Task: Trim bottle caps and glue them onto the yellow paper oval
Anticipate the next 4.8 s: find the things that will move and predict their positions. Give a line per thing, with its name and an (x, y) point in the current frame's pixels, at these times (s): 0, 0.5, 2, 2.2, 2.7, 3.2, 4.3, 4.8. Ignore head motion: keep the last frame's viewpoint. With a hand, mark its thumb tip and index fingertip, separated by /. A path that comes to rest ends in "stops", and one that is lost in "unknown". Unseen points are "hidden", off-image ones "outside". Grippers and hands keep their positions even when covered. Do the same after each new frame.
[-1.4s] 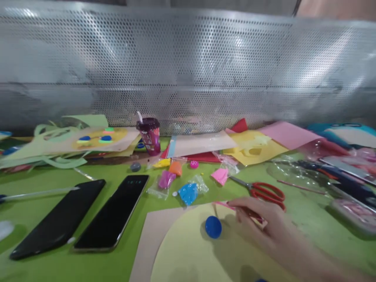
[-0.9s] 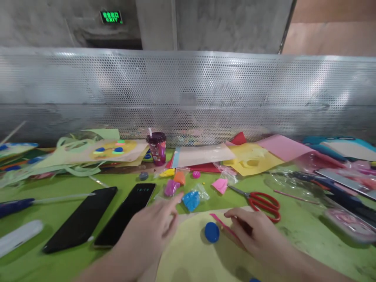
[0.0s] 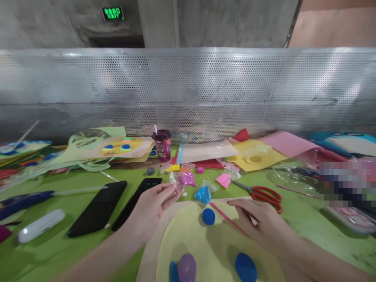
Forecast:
small plastic bag of purple clay: (186, 179) (186, 193) (201, 208) (201, 213) (203, 220) (200, 213) (199, 220) (192, 224)
left hand: (175, 186)/(175, 186) (192, 215)/(186, 219) (200, 231)/(202, 240) (198, 242)/(199, 253) (193, 232)/(182, 257) (193, 244)/(193, 260) (200, 259)/(198, 209) (191, 230)/(198, 208)
right hand: (239, 210)/(227, 208) (189, 212)/(191, 214) (203, 225)/(210, 241) (203, 239)/(212, 252) (200, 241)/(220, 261) (204, 246)/(211, 256) (211, 228)/(221, 242) (217, 217)/(226, 231)

